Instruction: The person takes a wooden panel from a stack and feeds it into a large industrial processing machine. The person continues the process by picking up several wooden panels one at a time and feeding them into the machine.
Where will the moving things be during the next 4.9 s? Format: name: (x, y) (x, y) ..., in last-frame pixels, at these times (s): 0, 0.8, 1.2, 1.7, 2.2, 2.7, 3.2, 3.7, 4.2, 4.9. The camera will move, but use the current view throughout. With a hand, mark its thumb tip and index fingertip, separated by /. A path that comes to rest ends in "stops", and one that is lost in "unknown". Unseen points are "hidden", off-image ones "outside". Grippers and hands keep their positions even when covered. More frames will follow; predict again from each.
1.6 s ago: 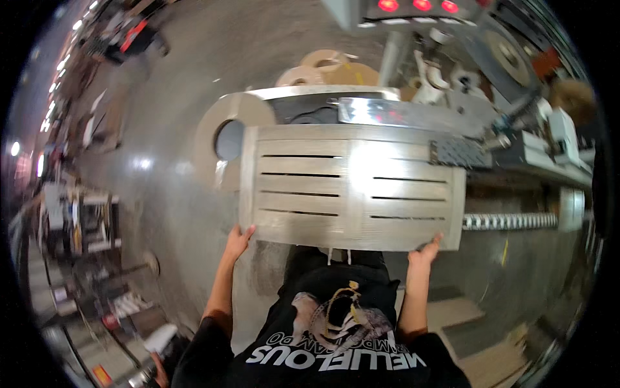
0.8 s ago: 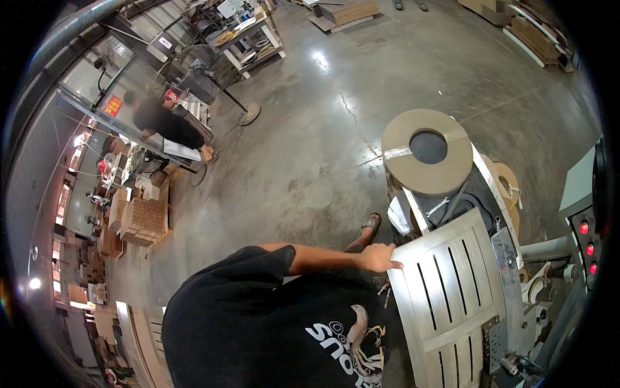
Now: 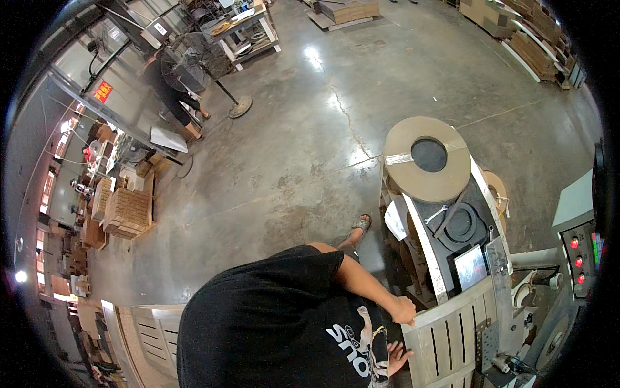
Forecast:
slotted grey wooden panel: (160, 339) (160, 339) (160, 339) (160, 339) (182, 367) (158, 344) (188, 339) (236, 324) (371, 302) (448, 312)
left hand: (411, 326)/(402, 318) (421, 263)/(415, 257) (429, 285)/(429, 276) (397, 281)/(398, 277) (374, 290)/(377, 283) (291, 333)/(284, 323) (292, 330)/(302, 327) (409, 271)/(407, 270) (410, 189)/(402, 192) (394, 188)/(389, 187)
right hand: (415, 352)/(403, 346) (419, 376)/(414, 374) (398, 366)/(395, 363) (312, 384)/outside (214, 338)/(201, 343) (243, 331)/(236, 340) (180, 281)/(198, 286) (219, 295)/(246, 299) (306, 314)/(319, 305) (411, 338)/(405, 331)

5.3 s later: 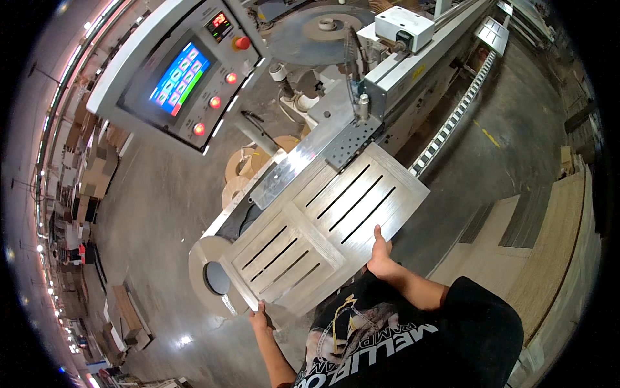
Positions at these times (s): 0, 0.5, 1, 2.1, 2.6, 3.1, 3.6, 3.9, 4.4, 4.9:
slotted grey wooden panel: (323, 231) (346, 201) (369, 174) (501, 60) stops
slotted grey wooden panel: (485, 385) (485, 385) (485, 385) (485, 385) (485, 385) outside outside outside (458, 365) (418, 345)
left hand: (262, 301)/(260, 301) (289, 275)/(285, 276) (320, 252)/(311, 256) (287, 229)/(287, 215) (287, 224)/(286, 213) (289, 223)/(288, 213) (380, 309)/(381, 305) (432, 351)/(427, 351) (408, 330)/(407, 326) (322, 266)/(324, 260)
right hand: (378, 227)/(378, 233) (404, 190)/(402, 196) (426, 167)/(421, 176) (391, 212)/(389, 217) (454, 326)/(468, 326) (429, 387)/outside (423, 381)/(435, 384) outside/(395, 385) outside/(403, 385) outside/(389, 370)

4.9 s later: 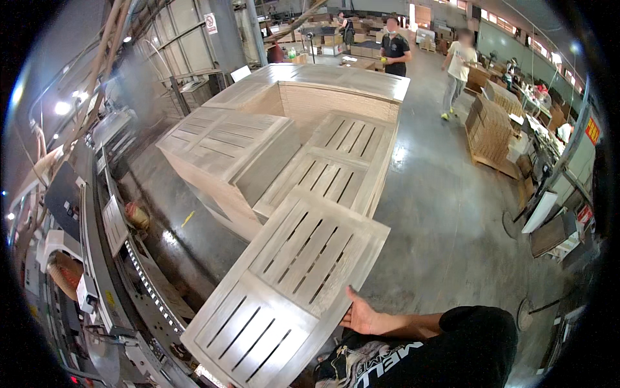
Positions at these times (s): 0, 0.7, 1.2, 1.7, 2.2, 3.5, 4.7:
slotted grey wooden panel: (286, 291) (233, 368) outside (207, 385) (214, 387) (154, 328) (114, 248)
left hand: (230, 386)/(234, 384) outside outside outside outside outside/(244, 387) (260, 386)/(265, 384)
right hand: (349, 286)/(334, 299) (271, 328)/(279, 338) (237, 347)/(250, 353) (207, 332)/(215, 342) (201, 328)/(210, 341) (204, 303)/(212, 311) (338, 234)/(338, 215)

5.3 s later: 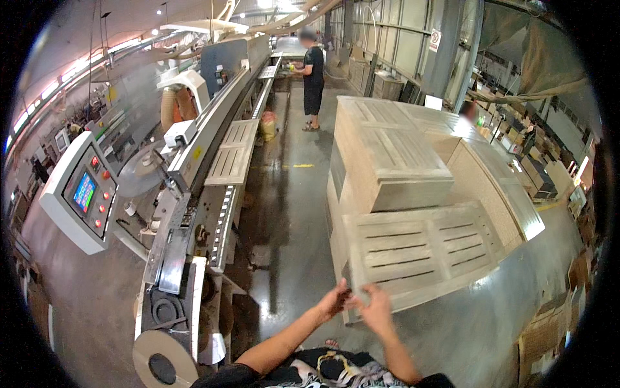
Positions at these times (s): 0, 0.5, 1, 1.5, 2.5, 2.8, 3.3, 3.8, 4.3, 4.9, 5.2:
slotted grey wooden panel: (426, 252) (378, 277) (323, 299) (230, 291) (205, 287) (209, 282) (209, 255) (217, 231) (221, 205) (251, 116) (251, 116)
slotted grey wooden panel: hidden (454, 236) (454, 236) (454, 236) (454, 236) (454, 236) (454, 236) (454, 236) (454, 236) (452, 260) (444, 262)
left hand: (342, 282)/(349, 290) (275, 302)/(280, 306) (214, 329)/(223, 335) (195, 369)/(201, 369) (211, 378)/outside (211, 382)/outside (212, 350)/(222, 355) (207, 307)/(211, 313) (213, 270)/(206, 274) (245, 262)/(243, 261) (347, 293)/(352, 304)
right hand: (357, 302)/(365, 290) (421, 340)/(406, 338) (408, 334)/(390, 329) (298, 276)/(296, 278) (234, 254)/(244, 267) (232, 248)/(239, 260) (237, 222)/(251, 235) (248, 213)/(257, 218) (363, 286)/(378, 271) (393, 302)/(411, 290) (391, 304)/(406, 293)

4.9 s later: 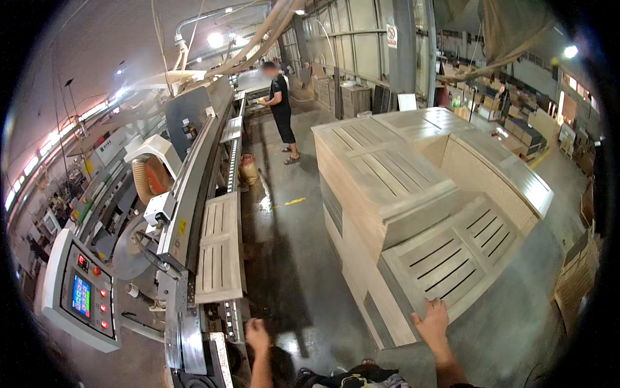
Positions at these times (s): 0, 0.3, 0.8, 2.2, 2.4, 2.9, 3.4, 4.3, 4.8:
slotted grey wooden panel: (457, 254) (462, 254) (441, 279) (248, 387) (233, 386) (209, 353) (209, 339) (210, 298) (207, 276)
left hand: (261, 322)/(258, 320) (368, 322)/(376, 329) (373, 329)/(368, 334) outside outside outside outside (247, 387)/outside (235, 371)/(222, 377)
right hand: (414, 317)/(428, 301) (412, 320)/(424, 305) (470, 331)/(467, 330) (304, 350)/(302, 353) (273, 346)/(275, 348) (243, 324)/(256, 323) (244, 321)/(260, 319) (238, 278)/(253, 277) (249, 319)/(258, 324)

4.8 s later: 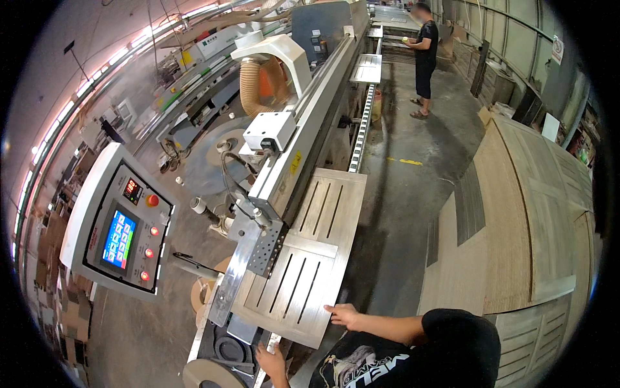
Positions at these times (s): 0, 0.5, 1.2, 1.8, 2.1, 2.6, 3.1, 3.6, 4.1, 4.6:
slotted grey wooden panel: (308, 250) (321, 219) (371, 124) stops
slotted grey wooden panel: (531, 335) (531, 335) (531, 335) (523, 349) (515, 348) (479, 357) (404, 382) (316, 384) (275, 358) (268, 341)
left hand: (279, 346)/(261, 344) (269, 341)/(253, 331) (262, 338)/(253, 327) (266, 337)/(256, 328) (356, 367)/(358, 364) (391, 369)/(390, 370) (281, 356)/(278, 356) (224, 385)/outside outside outside
right hand: (326, 302)/(331, 308) (334, 270)/(336, 277) (401, 345)/(406, 341) (473, 380)/(487, 375) (453, 383)/(467, 375) outside outside outside (366, 328)/(354, 328) (335, 294)/(330, 300)

